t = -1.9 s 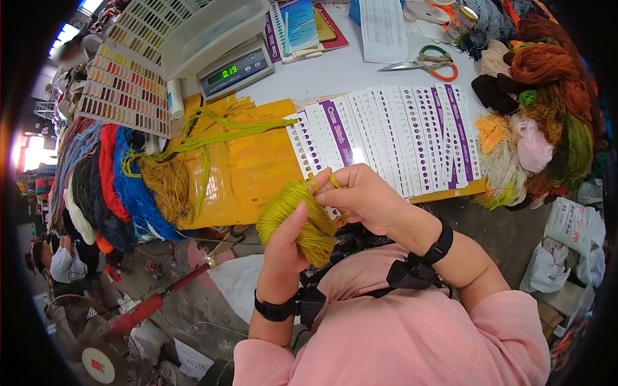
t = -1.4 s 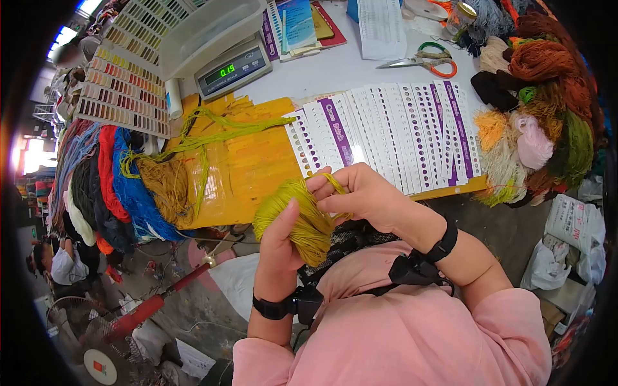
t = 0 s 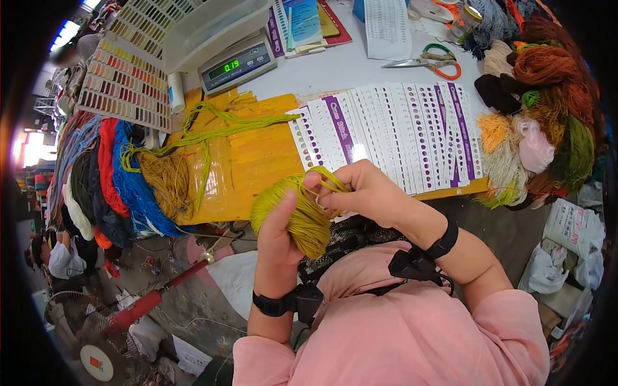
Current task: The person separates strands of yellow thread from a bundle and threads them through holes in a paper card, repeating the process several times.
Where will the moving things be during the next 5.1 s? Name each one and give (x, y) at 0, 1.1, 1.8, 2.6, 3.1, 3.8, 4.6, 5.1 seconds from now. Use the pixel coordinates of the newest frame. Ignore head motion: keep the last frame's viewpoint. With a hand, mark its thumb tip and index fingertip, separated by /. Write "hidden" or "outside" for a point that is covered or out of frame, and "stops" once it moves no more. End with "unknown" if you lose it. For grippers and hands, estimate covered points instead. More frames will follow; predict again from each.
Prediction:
large yellow-green thread bundle: (294, 214) (217, 248) (284, 126) (285, 121) (275, 132) (267, 150) (198, 227) (138, 250)
small bunch of yellow-green strands: (330, 179) (468, 128) (419, 92) (417, 94) (410, 100) (370, 115) (234, 126) (234, 126)
white and purple punched card: (335, 140) (335, 140) (336, 153) (342, 153) (334, 150) (338, 150) (328, 145) (328, 145)
left hand: (289, 188)/(316, 179) (143, 259)/(142, 266) (310, 110)/(312, 113) (317, 107)/(317, 115) (285, 104)/(290, 108) (262, 107)/(274, 117) (130, 207)/(138, 197) (66, 252)/(71, 212)
right hand: (321, 201)/(319, 202) (584, 85)/(580, 75) (319, 112)/(325, 101) (321, 119)/(322, 100) (318, 115)/(324, 101) (317, 117)/(322, 95) (419, 117)/(419, 96) (450, 131)/(459, 116)

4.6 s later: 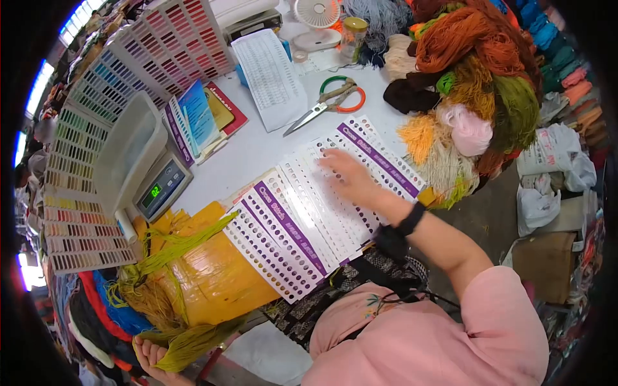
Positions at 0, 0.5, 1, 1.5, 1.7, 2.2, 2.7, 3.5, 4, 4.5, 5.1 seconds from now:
large yellow-green thread bundle: (193, 343) (159, 380) outside (236, 348) (246, 335) (256, 327) (252, 320) (264, 328) (264, 333) (263, 331) (259, 328)
small bunch of yellow-green strands: hidden hidden hidden hidden hidden (261, 289) (271, 292) (276, 284) (281, 294) (279, 289) (272, 291)
left hand: (136, 345)/(138, 337) outside/(101, 368) unknown
right hand: (330, 181)/(321, 160) (374, 162)/(378, 143) (351, 167)/(349, 140) (273, 303)/(270, 301) (267, 311)/(265, 314) (277, 300)/(276, 300) (282, 292)/(280, 294) (269, 302)/(276, 308) (278, 314)/(269, 311) (274, 310)/(267, 307) (274, 301)/(279, 305)

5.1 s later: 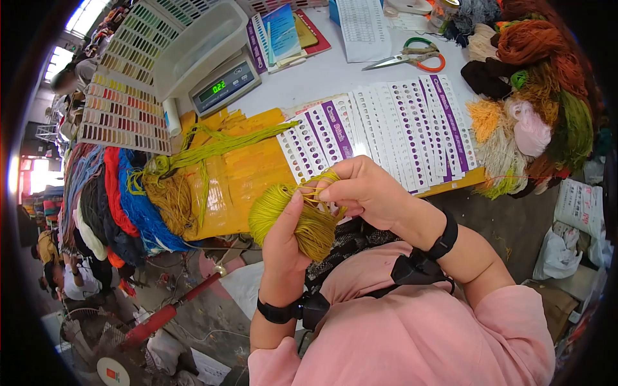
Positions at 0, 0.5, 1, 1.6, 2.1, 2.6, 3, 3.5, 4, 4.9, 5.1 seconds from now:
large yellow-green thread bundle: (292, 220) (292, 219) (290, 220) (290, 222) (277, 222) (238, 248) (216, 220) (288, 139) (284, 137) (293, 138) (291, 145)
small bunch of yellow-green strands: (326, 178) (325, 179) (322, 171) (322, 167) (333, 195) (368, 143) (453, 94) (403, 89) (399, 91) (392, 94) (398, 96)
white and purple punched card: (332, 135) (332, 135) (332, 135) (332, 135) (332, 135) (332, 135) (332, 135) (337, 151) stops
left hand: (293, 193)/(313, 182) (297, 196)/(310, 182) (263, 195)/(305, 179) (261, 197)/(308, 170) (288, 198)/(306, 206) (168, 257)/(169, 264) (181, 184)/(194, 168) (314, 117)/(314, 123) (309, 114)/(312, 117) (307, 125)/(315, 117) (313, 126)/(312, 124)
right hand: (323, 190)/(327, 198) (321, 198)/(313, 197) (325, 188)/(313, 188) (320, 180)/(314, 184) (340, 208)/(339, 212) (467, 69)/(461, 72) (443, 41)/(438, 46) (327, 116)/(328, 109) (314, 132)/(314, 109) (314, 118)/(316, 116) (313, 113)/(316, 109)

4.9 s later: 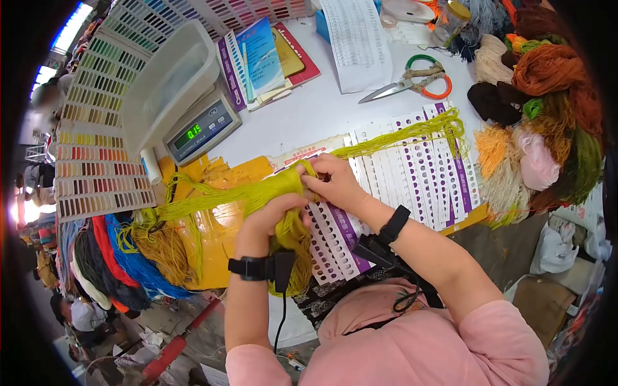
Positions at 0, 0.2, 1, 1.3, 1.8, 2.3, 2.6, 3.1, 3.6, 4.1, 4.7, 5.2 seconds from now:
large yellow-green thread bundle: (286, 210) (283, 206) (204, 294) (277, 294) (291, 317) (288, 320) (285, 319) (293, 322) (290, 320) (287, 314) (310, 327) (308, 331)
small bunch of yellow-green strands: (396, 137) (401, 136) (219, 199) stops
small bunch of yellow-green strands: hidden hidden hidden hidden (310, 295) (310, 295) (311, 295) (319, 283) (319, 280) (317, 281) (337, 295) (340, 301)
white and purple punched card: (338, 224) (340, 222) (330, 233) (314, 204) stops
left hand: (301, 195)/(308, 180) (306, 183)/(304, 177) (180, 271)/(189, 256) (262, 276)/(295, 247) (269, 299)/(310, 266) (285, 305)/(307, 279) (290, 300)/(303, 290) (267, 305)/(308, 277) (264, 305)/(303, 278) (290, 291)/(303, 278) (283, 309)/(319, 280) (276, 320)/(317, 286)
right hand: (307, 178)/(310, 174) (306, 174)/(309, 166) (299, 190)/(301, 167) (302, 272)/(300, 272) (320, 294)/(316, 293) (322, 300)/(319, 303) (326, 296)/(314, 301) (315, 298)/(314, 304) (320, 292)/(316, 294) (315, 294)/(306, 291) (331, 306)/(321, 305) (342, 309)/(341, 317)

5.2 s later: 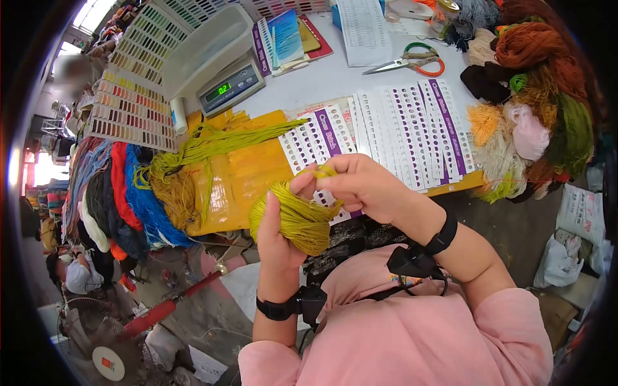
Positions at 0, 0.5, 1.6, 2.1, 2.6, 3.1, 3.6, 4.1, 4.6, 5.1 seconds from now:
large yellow-green thread bundle: (293, 217) (291, 217) (285, 210) (277, 211) (240, 249) (265, 162) (319, 129) (300, 142) (301, 137) (302, 133)
small bunch of yellow-green strands: (324, 173) (326, 178) (316, 173) (322, 186) (373, 146) (447, 77) (421, 82) (408, 86) stops
white and purple punched card: hidden hidden hidden hidden (350, 157) (350, 157) (364, 152) (345, 160) (348, 159) (351, 158)
left hand: (264, 192)/(307, 170) (265, 192)/(309, 173) (290, 186)/(301, 169) (289, 191)/(303, 193) (179, 255)/(184, 258) (253, 118)/(263, 114) (350, 111)/(350, 118) (319, 117)/(323, 122) (326, 111)/(329, 118) (322, 109)/(323, 115)
right hand: (326, 184)/(325, 194) (320, 197)/(305, 193) (306, 187)/(299, 188) (327, 197)/(326, 199) (464, 69)/(461, 71) (376, 90)/(374, 90) (361, 113)/(361, 105) (324, 126)/(329, 104) (328, 125)/(330, 108) (332, 121)/(333, 106)

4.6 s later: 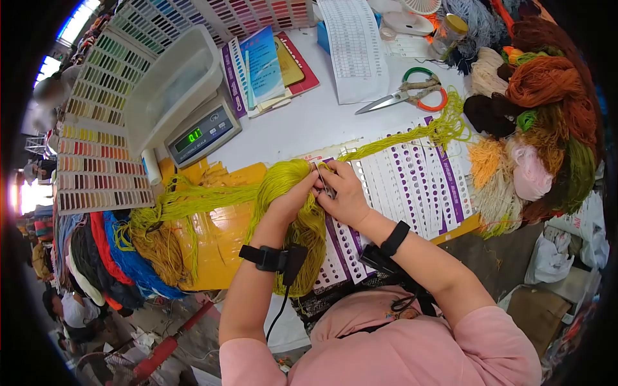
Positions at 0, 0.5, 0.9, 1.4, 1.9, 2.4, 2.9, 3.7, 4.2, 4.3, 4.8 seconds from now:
large yellow-green thread bundle: (290, 205) (291, 200) (282, 215) (302, 205) (192, 277) (216, 238) (269, 195) (203, 249) (268, 198) (270, 197) (181, 284)
small bunch of yellow-green strands: (410, 135) (411, 136) (402, 137) (396, 141) (225, 197) (246, 196) (220, 197) (232, 195) (217, 196) (212, 197) (218, 206)
left hand: (317, 171)/(321, 179) (312, 169)/(313, 176) (293, 175)/(294, 179) (322, 183)/(325, 188) (131, 229)/(135, 236) (212, 199)/(213, 196) (301, 177)/(297, 171) (190, 207)/(189, 204) (291, 184)/(292, 172) (291, 185)/(292, 178) (135, 258)/(138, 254)
right hand: (320, 190)/(322, 170) (324, 186)/(326, 168) (324, 186)/(324, 170) (337, 173)/(333, 160) (318, 185)/(322, 165) (318, 190)/(320, 163) (317, 189)/(320, 161) (318, 187)/(324, 160) (319, 187)/(326, 160) (319, 187)/(325, 158) (320, 193)/(322, 163)

